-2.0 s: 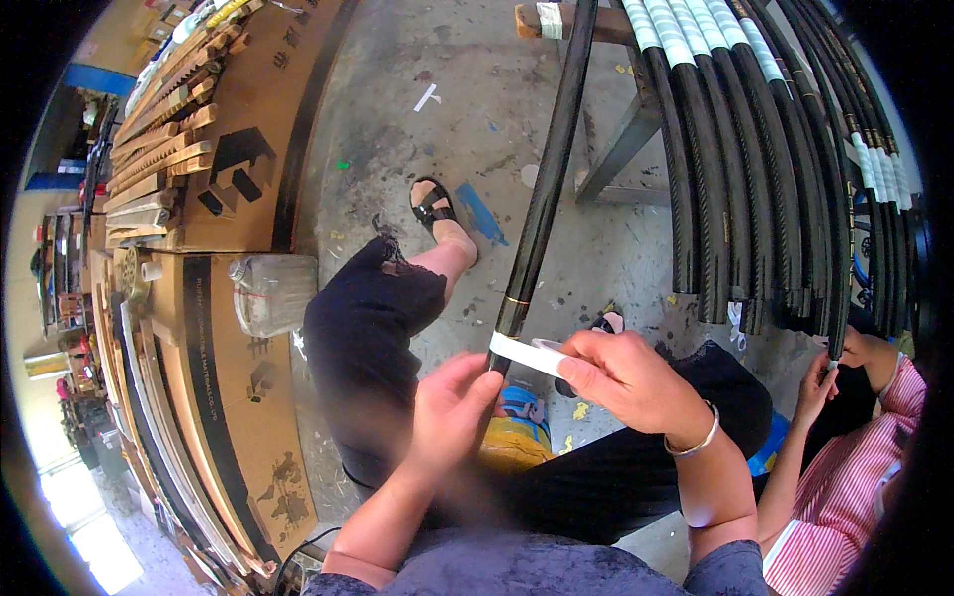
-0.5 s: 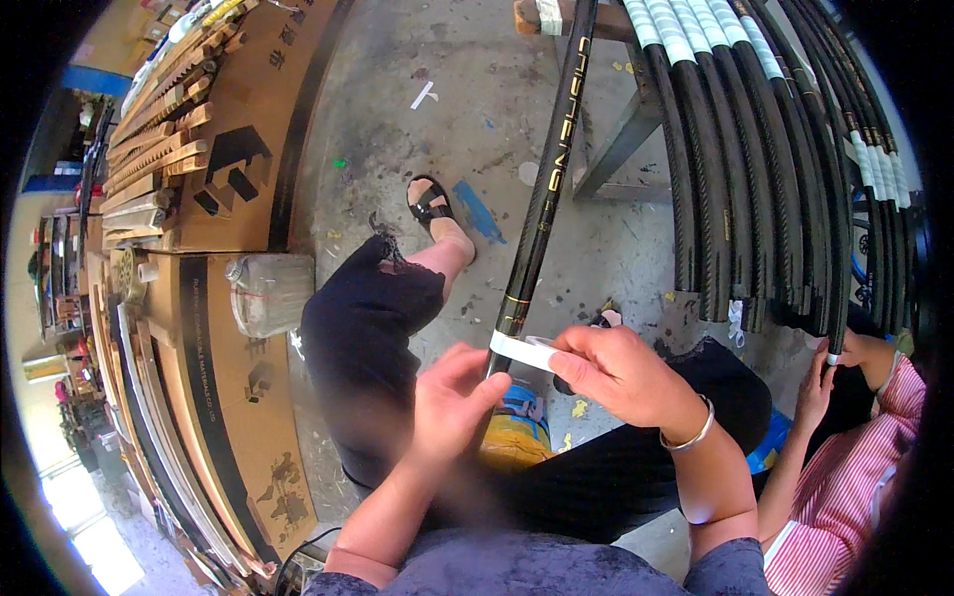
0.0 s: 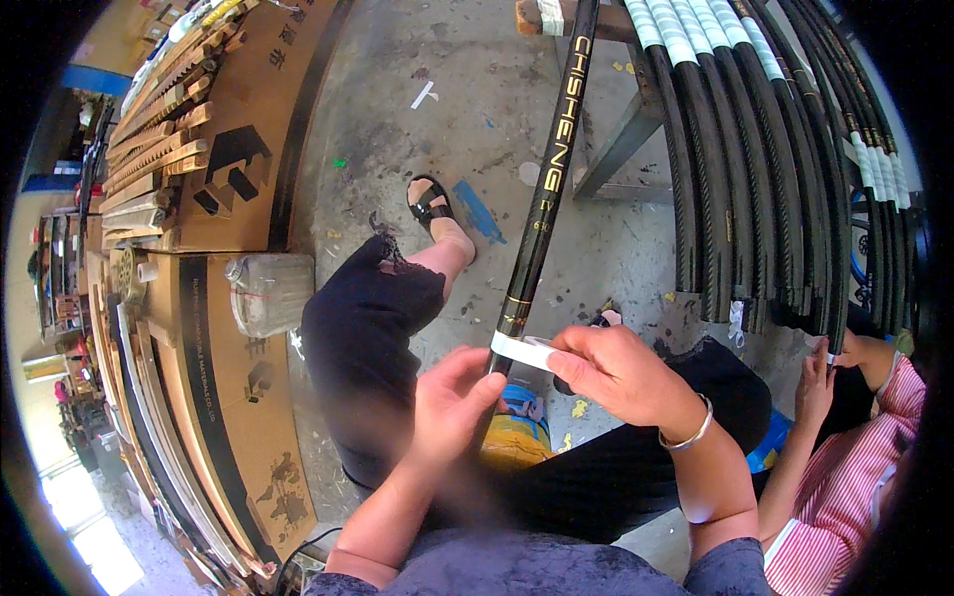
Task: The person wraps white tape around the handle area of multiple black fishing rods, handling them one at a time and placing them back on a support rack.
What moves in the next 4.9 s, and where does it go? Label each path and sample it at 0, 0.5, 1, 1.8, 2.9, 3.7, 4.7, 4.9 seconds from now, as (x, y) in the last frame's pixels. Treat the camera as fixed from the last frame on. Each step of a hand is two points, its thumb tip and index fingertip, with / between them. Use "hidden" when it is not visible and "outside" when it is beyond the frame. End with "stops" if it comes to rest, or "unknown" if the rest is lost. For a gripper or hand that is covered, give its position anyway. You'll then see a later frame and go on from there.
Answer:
roll of white tape: (549, 349) (545, 348) (542, 350) (529, 338) (502, 331) (498, 337) (508, 325) (505, 318)
left hand: (503, 375)/(503, 363) (496, 372)/(505, 363) (489, 373)/(503, 361) (514, 397)/(492, 355) (514, 395)/(515, 368) (509, 389)/(512, 370) (528, 382)/(520, 350) (524, 381)/(516, 350)
right hand: (554, 360)/(560, 365) (546, 359)/(559, 367) (539, 359)/(557, 368) (512, 341)/(531, 356) (517, 339)/(514, 333) (513, 346)/(511, 338) (523, 333)/(524, 334) (524, 328)/(525, 328)

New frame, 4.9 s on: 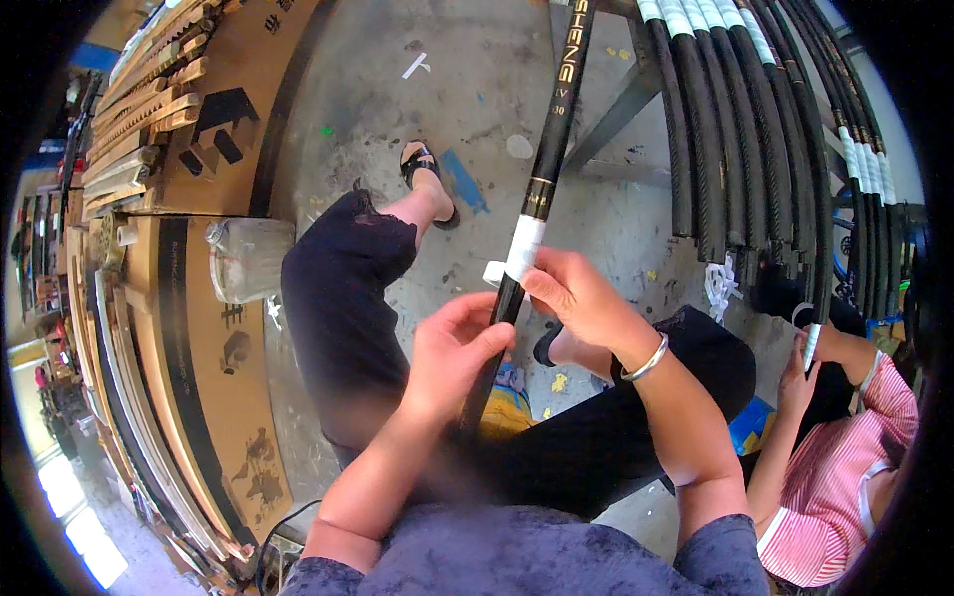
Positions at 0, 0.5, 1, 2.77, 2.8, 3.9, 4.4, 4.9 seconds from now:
roll of white tape: (496, 273) (500, 274) (546, 293) (544, 322) (544, 321) (500, 308) (493, 310) (486, 312)
left hand: (515, 337)/(507, 307) (516, 338)/(513, 312) (493, 331)/(474, 294) (509, 346)/(493, 317) (510, 344)/(494, 315) (516, 359)/(507, 322) (510, 362)/(502, 327) (507, 359)/(499, 334)
right hand: (516, 282)/(515, 286) (513, 282)/(515, 290) (528, 298)/(545, 308) (533, 318)/(549, 337) (534, 317)/(549, 336) (517, 309)/(525, 320) (510, 319)/(513, 321) (500, 320)/(508, 323)

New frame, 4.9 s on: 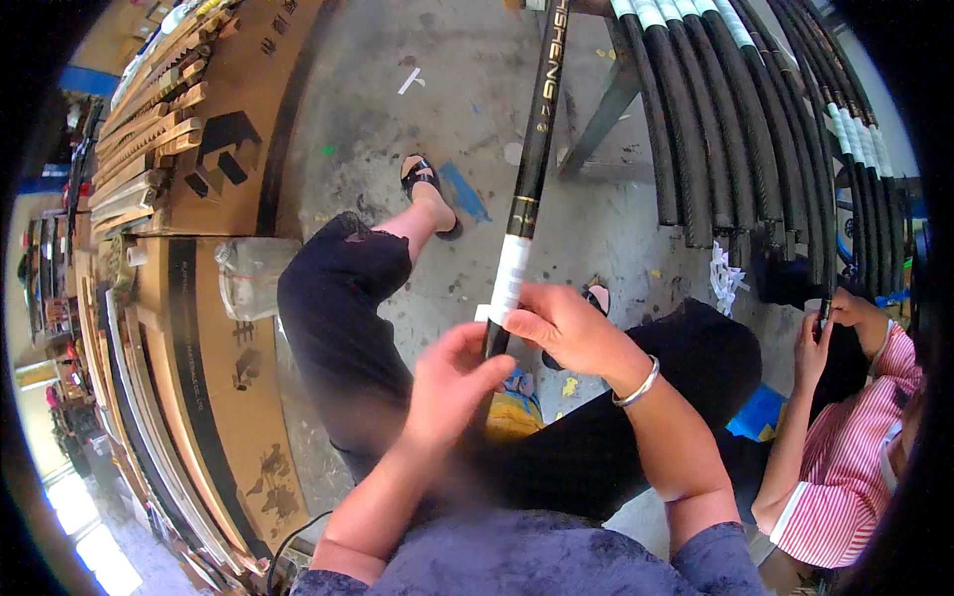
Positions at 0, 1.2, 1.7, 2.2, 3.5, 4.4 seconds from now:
black fishing rod with gold lettering: (529, 182) (523, 177) (519, 181) (521, 184) (467, 154) outside
roll of white tape: (486, 314) (488, 315) (537, 334) (518, 329) (514, 304) (539, 305)
left hand: (509, 360)/(500, 336) (504, 362)/(491, 319) (484, 347)/(463, 299) (478, 346)/(479, 308) (439, 342)/(458, 263) outside
right hand: (500, 321)/(509, 325) (499, 327)/(510, 324) (514, 344)/(534, 334) (503, 335)/(528, 337) (518, 312)/(526, 313) (537, 314)/(550, 318)

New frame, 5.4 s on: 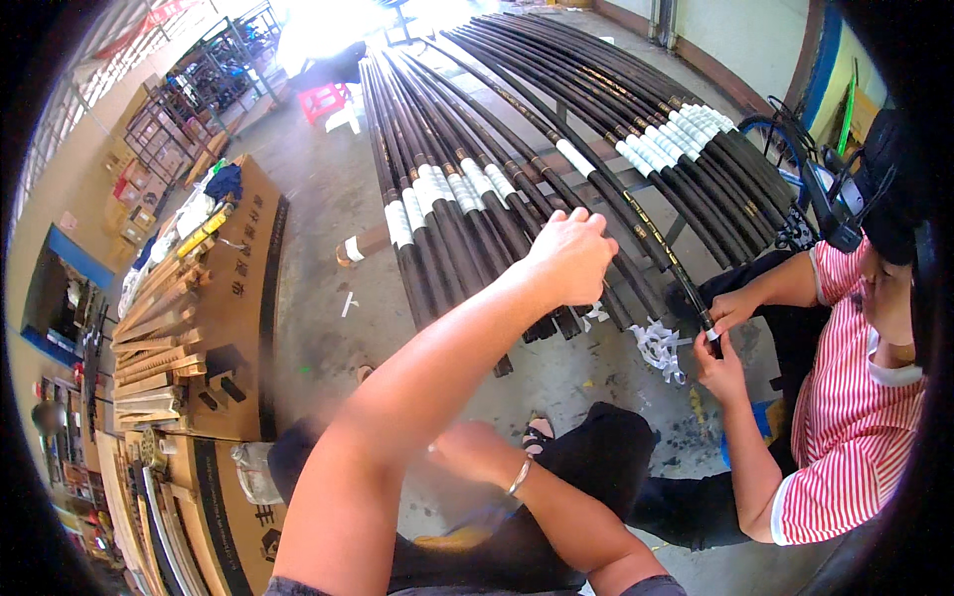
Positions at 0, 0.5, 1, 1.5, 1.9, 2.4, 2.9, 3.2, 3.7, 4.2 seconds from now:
roll of white tape: hidden hidden hidden hidden (434, 424) (436, 405) (414, 412) (371, 412) stops
black fishing rod with gold lettering: (568, 204) (542, 202) (527, 186) (459, 226) (346, 320) (360, 339) (357, 360) (344, 382) (321, 360) (321, 360)
left hand: (588, 277)/(599, 260) (587, 249)/(580, 243) (593, 217)/(565, 215) (487, 272)/(476, 245) (393, 456)/(384, 434) (388, 516)/(384, 497) (389, 541)/(381, 517) (387, 538)/(355, 478) (387, 445)/(366, 412) (379, 446)/(364, 440)
right hand: (429, 455)/(446, 451) (424, 450)/(439, 445) (428, 444)/(425, 433) (433, 450)/(441, 443) (429, 432)/(444, 426) (431, 415)/(447, 407) (414, 419)/(423, 416) (387, 435)/(370, 418) (391, 442)/(374, 419) (392, 449)/(376, 423)

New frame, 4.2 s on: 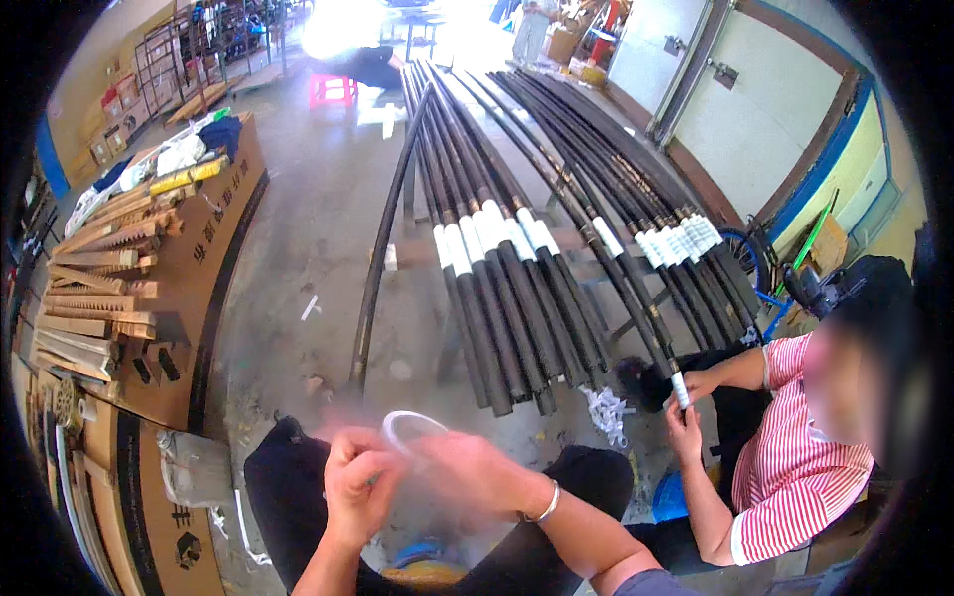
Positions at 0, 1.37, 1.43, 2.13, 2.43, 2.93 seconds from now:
roll of white tape: (416, 435) (377, 475) (381, 473) (455, 437) (435, 460) (427, 459)
black fishing rod with gold lettering: (370, 298) (323, 402) (324, 394) (401, 371) (411, 399) (410, 391)
left hand: (412, 471)/(402, 464) (340, 545)/(320, 509) (333, 545)/(314, 509) (423, 443)/(404, 411) (431, 496)/(404, 454) (431, 500)/(409, 456)
right hand: (427, 475)/(412, 445) (386, 475)/(386, 481) (389, 471)/(389, 477) (461, 440)/(457, 442) (442, 456)/(442, 461) (428, 455)/(431, 461)

